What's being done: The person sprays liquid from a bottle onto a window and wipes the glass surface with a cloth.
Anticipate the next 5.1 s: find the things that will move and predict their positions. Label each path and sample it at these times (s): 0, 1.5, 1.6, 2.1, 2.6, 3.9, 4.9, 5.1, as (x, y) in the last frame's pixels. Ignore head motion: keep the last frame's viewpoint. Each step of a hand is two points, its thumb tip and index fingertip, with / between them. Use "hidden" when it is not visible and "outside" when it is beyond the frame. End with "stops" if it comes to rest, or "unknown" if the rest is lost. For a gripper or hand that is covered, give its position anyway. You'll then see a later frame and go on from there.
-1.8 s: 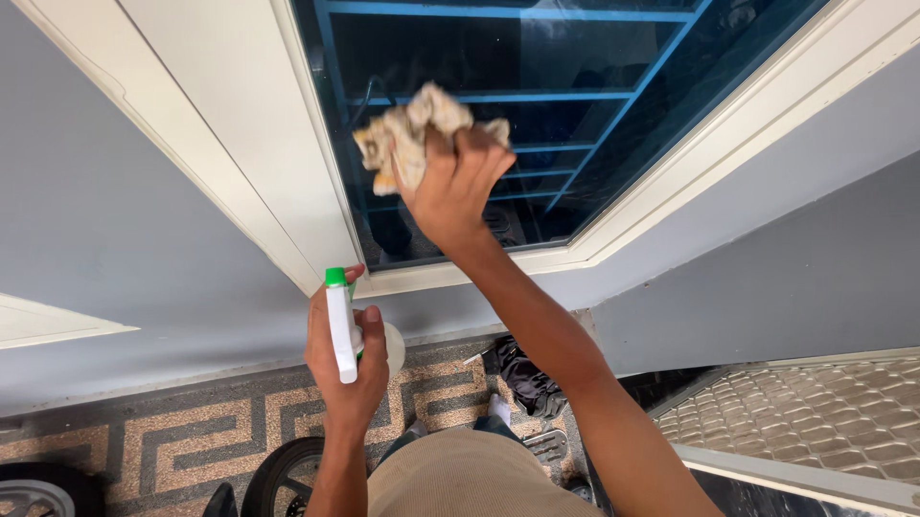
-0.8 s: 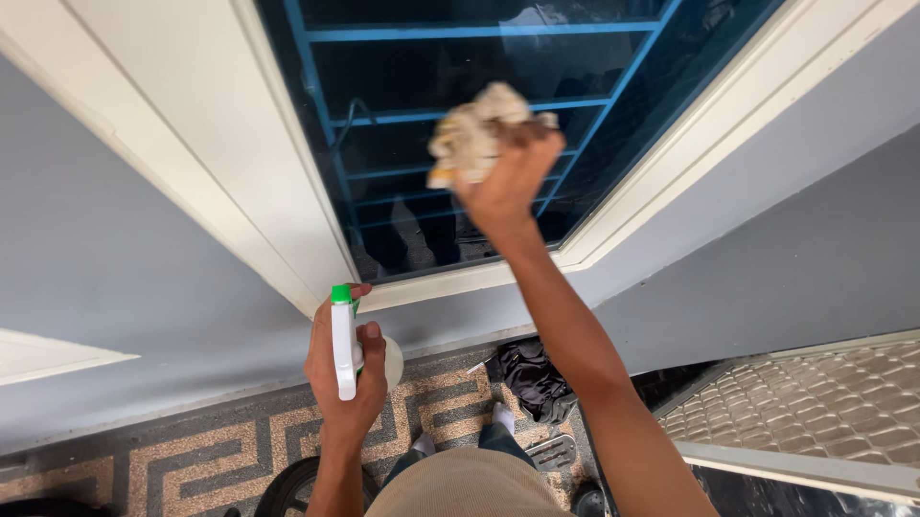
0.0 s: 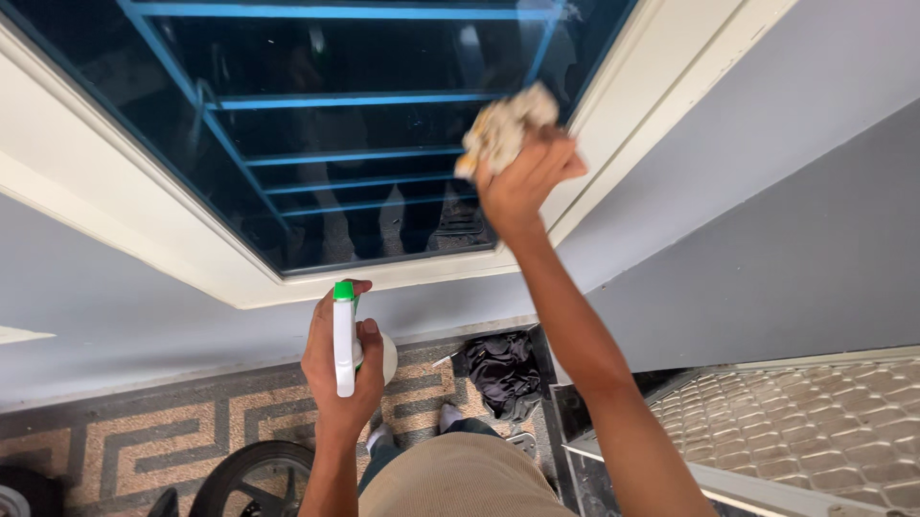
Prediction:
white spray bottle with green nozzle: (348, 343) (444, 321) (439, 322) (376, 341) (302, 348) (162, 366) (162, 358) (188, 353)
crumpled cream and yellow cloth: (507, 129) (480, 226) (476, 238) (427, 191) (427, 244) (285, 211) (319, 62) (448, 103)
left hand: (368, 323)/(357, 283) (454, 305)/(447, 273) (451, 307)/(442, 274) (389, 325)/(375, 292) (319, 332)/(301, 297) (187, 340)/(163, 307) (192, 335)/(177, 299) (216, 336)/(201, 296)
right hand: (486, 142)/(530, 115) (466, 229)/(480, 217) (467, 243)/(475, 230) (412, 210)/(434, 193) (413, 247)/(428, 229) (275, 221)/(287, 210) (308, 76)/(347, 32) (415, 122)/(470, 101)

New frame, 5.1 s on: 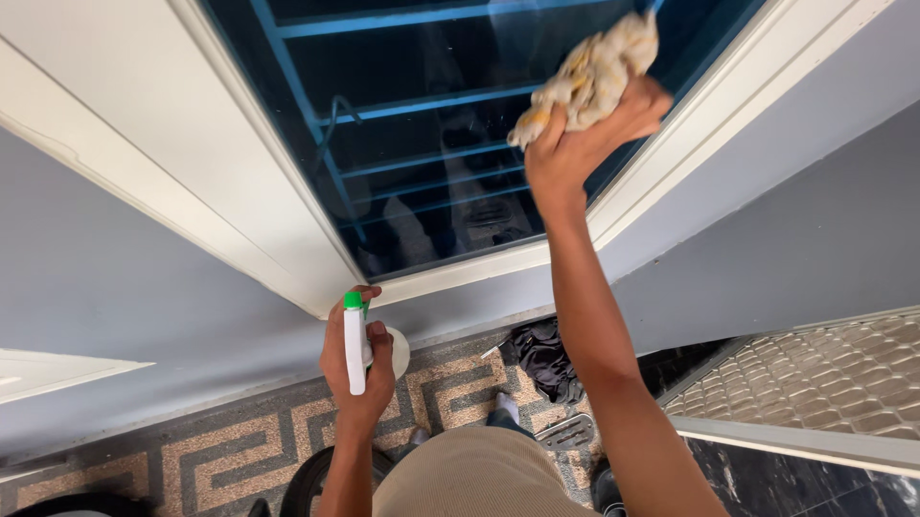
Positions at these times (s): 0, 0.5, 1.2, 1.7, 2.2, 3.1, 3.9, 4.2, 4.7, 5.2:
white spray bottle with green nozzle: (359, 346) (447, 331) (535, 305) (529, 311) (478, 323) (379, 339) (309, 361) (306, 360) (347, 344) (428, 322)
crumpled cream and yellow cloth: (591, 79) (626, 74) (568, 185) (541, 219) (470, 237) (420, 238) (383, 238) (391, 254) (420, 74) (584, 157)
left hand: (376, 328)/(365, 291) (454, 312)/(447, 277) (539, 289)/(535, 258) (533, 294)/(525, 266) (483, 306)/(473, 276) (388, 319)/(372, 287) (322, 337)/(306, 310) (320, 338)/(303, 308) (360, 322)/(346, 289) (437, 306)/(429, 274)
right hand: (554, 103)/(616, 74) (594, 96)/(661, 62) (551, 192)/(578, 178) (528, 224)/(545, 206) (467, 236)/(468, 228) (405, 240)/(420, 232) (370, 241)/(379, 231) (383, 254)/(384, 246) (399, 110)/(443, 62) (561, 164)/(608, 144)

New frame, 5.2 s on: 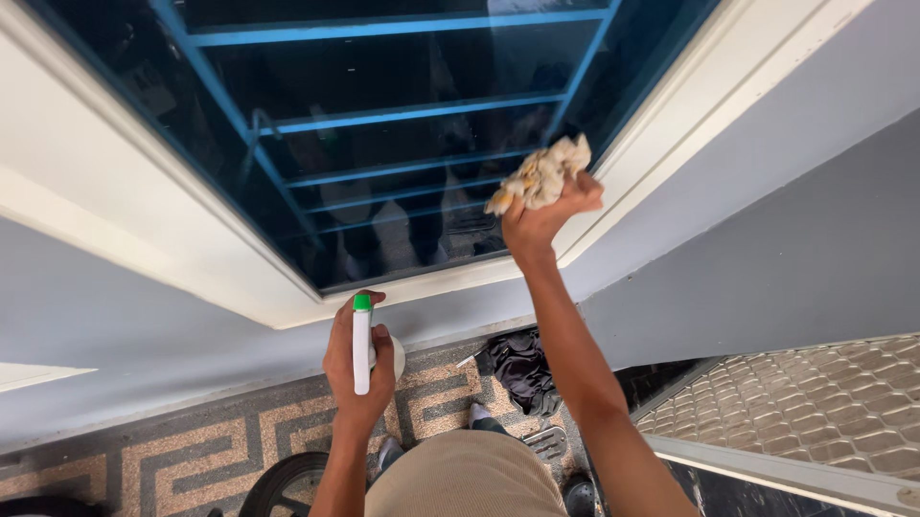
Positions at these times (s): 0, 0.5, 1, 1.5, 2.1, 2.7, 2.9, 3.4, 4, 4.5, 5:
white spray bottle with green nozzle: (365, 348) (430, 331) (451, 329) (435, 343) (374, 360) (327, 361) (313, 361) (261, 375) (234, 386) (273, 380) (352, 370)
crumpled cream and yellow cloth: (542, 175) (608, 38) (528, 188) (439, 177) (465, 134) (456, 146) (421, 148) (329, 106) (308, 179) (433, 159) (535, 93)
left hand: (377, 329)/(368, 296) (438, 311)/(430, 277) (460, 310)/(454, 280) (444, 321)/(433, 290) (383, 337)/(371, 306) (342, 335)/(329, 305) (328, 336)/(314, 304) (280, 347)/(258, 316) (256, 357)/(237, 327) (292, 357)/(272, 325) (367, 349)/(354, 314)
right hand: (518, 182)/(567, 162) (574, 52)/(659, 13) (516, 200)/(541, 179) (431, 191)/(448, 173) (447, 162)/(484, 122) (462, 145)/(479, 120) (422, 164)/(436, 136) (357, 137)/(342, 96) (336, 188)/(318, 159) (444, 166)/(458, 135) (526, 118)/(565, 78)

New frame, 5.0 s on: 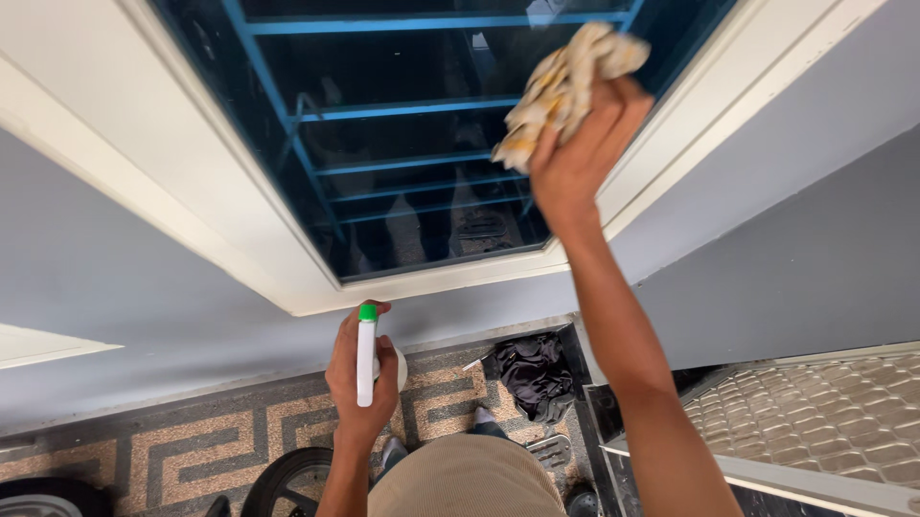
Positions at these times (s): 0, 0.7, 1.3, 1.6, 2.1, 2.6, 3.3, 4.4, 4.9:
white spray bottle with green nozzle: (368, 358) (488, 336) (503, 329) (501, 322) (486, 328) (454, 331) (447, 334) (449, 338) (371, 356)
crumpled cream and yellow cloth: (563, 90) (613, 88) (599, 78) (550, 188) (511, 252) (492, 159) (551, 173) (487, 205) (375, 228)
left hand: (383, 338)/(373, 302) (496, 319)/(493, 284) (512, 314)/(508, 280) (509, 310)/(505, 276) (495, 314)/(491, 283) (466, 316)/(460, 281) (460, 320)/(455, 286) (459, 323)/(451, 288) (383, 337)/(370, 304)
right hand: (553, 115)/(595, 77) (601, 116)/(645, 74) (594, 103)/(638, 64) (550, 195)/(569, 179) (516, 256)/(521, 243) (489, 181)/(517, 155) (541, 178)/(573, 166) (490, 215)/(502, 198) (385, 233)/(387, 224)

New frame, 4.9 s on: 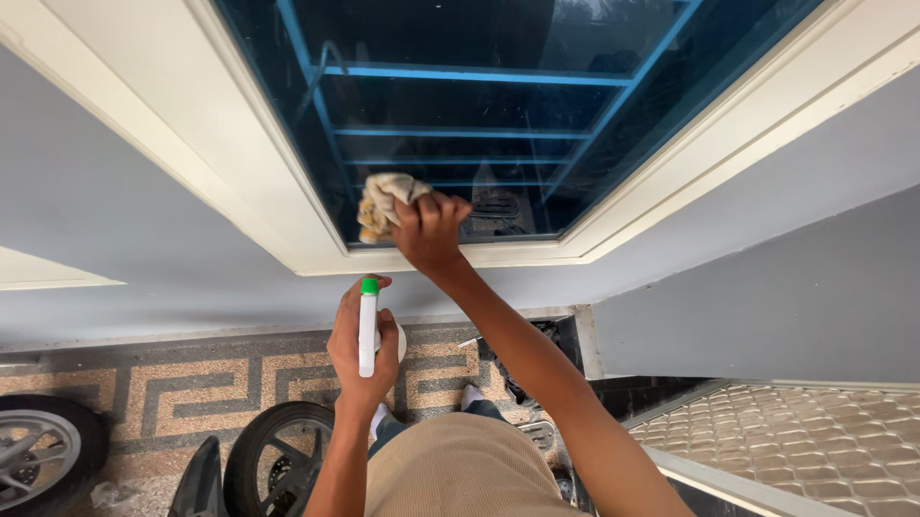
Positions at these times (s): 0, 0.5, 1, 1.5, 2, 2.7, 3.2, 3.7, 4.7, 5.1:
white spray bottle with green nozzle: (369, 330) (309, 330) (254, 333) (249, 330) (290, 326) (417, 311) (486, 305) (494, 311) (340, 324) (286, 322)
crumpled cream and yellow cloth: (390, 203) (416, 131) (358, 232) (347, 194) (420, 115) (619, 137) (570, 194) (525, 239) (385, 150) (351, 192)
left hand: (384, 313)/(375, 278) (328, 310)/(317, 273) (275, 312)/(262, 277) (273, 310)/(259, 275) (309, 307)/(297, 271) (430, 297)/(430, 262) (495, 293)/(491, 258) (501, 298)/(497, 266) (351, 301)/(337, 268) (303, 301)/(286, 267)
right hand: (398, 208)/(402, 200) (417, 153)/(442, 122) (363, 237)/(358, 229) (355, 205)/(356, 190) (417, 133)/(446, 95) (599, 147)/(647, 125) (562, 187)/(589, 190) (528, 244)/(535, 236) (390, 165)/(407, 138) (354, 194)/(358, 186)

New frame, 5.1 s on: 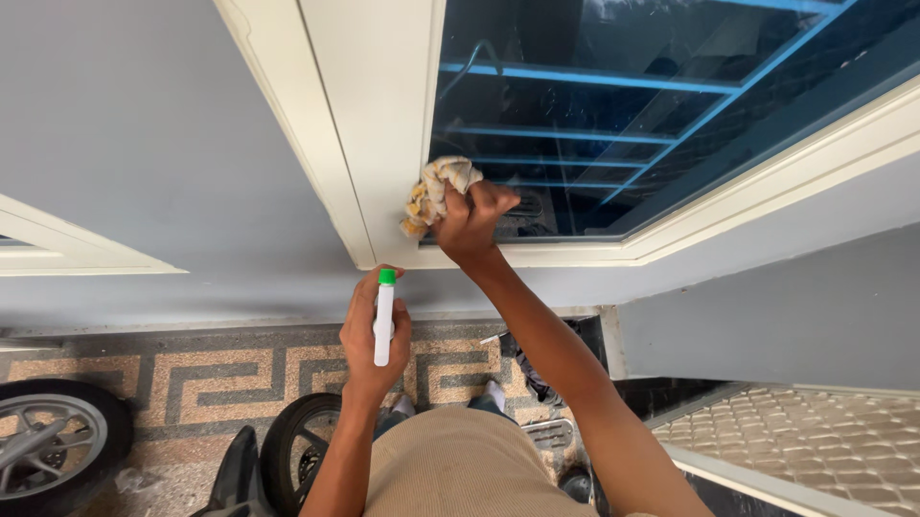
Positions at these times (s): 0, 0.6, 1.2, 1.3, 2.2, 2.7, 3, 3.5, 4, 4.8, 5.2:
white spray bottle with green nozzle: (384, 320) (365, 326) (429, 315) (445, 312) (561, 306) (547, 315) (513, 320) (416, 329) (375, 317) (406, 320) (464, 314)
crumpled cream and yellow cloth: (436, 191) (434, 225) (495, 102) (548, 96) (689, 167) (662, 174) (602, 136) (452, 106) (431, 228) (483, 131) (623, 104)
left hand: (397, 299)/(387, 266) (383, 306)/(373, 272) (442, 293)/(441, 260) (458, 292)/(458, 258) (568, 291)/(575, 259) (554, 297)/(558, 265) (522, 299)/(524, 268) (426, 306)/(419, 274) (389, 301)/(380, 268) (418, 301)/(418, 267) (476, 294)/(477, 261)
right hand: (434, 193)/(448, 186) (439, 229)/(441, 221) (495, 124)/(533, 82) (537, 117)/(584, 79) (666, 166)/(724, 156) (643, 184)/(690, 166) (595, 154)/(633, 125) (454, 131)/(472, 98) (426, 231)/(434, 230) (476, 156)/(508, 124) (598, 121)/(661, 88)

